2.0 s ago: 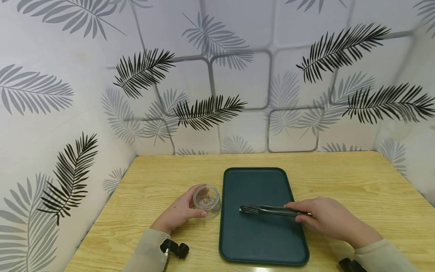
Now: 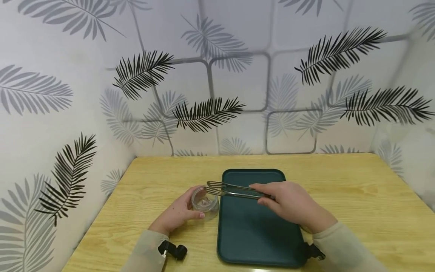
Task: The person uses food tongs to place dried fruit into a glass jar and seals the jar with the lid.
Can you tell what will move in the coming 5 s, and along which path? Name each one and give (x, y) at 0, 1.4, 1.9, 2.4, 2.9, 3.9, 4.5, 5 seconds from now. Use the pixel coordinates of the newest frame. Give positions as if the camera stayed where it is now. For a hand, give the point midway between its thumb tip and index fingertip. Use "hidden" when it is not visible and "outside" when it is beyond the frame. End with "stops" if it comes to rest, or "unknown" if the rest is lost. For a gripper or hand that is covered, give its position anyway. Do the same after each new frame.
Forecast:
metal food tongs: (245, 192) (340, 191) (345, 200) stops
white jar lid: (311, 221) (311, 221) (311, 221) (311, 221) (311, 221) (310, 214) (308, 206) (304, 204)
right hand: (252, 189) (334, 186) (340, 194) (330, 192) (313, 212) (308, 207) (304, 197) (298, 193)

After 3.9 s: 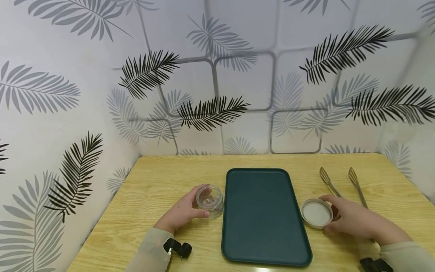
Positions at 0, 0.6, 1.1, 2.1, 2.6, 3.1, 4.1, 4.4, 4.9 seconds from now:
white jar lid: (317, 213) (314, 204) (310, 202) (279, 191) (235, 195) (216, 196) (212, 198) stops
right hand: (313, 206) (309, 197) (303, 193) (271, 182) (230, 186) (213, 189) (209, 187) (209, 193) (207, 197)

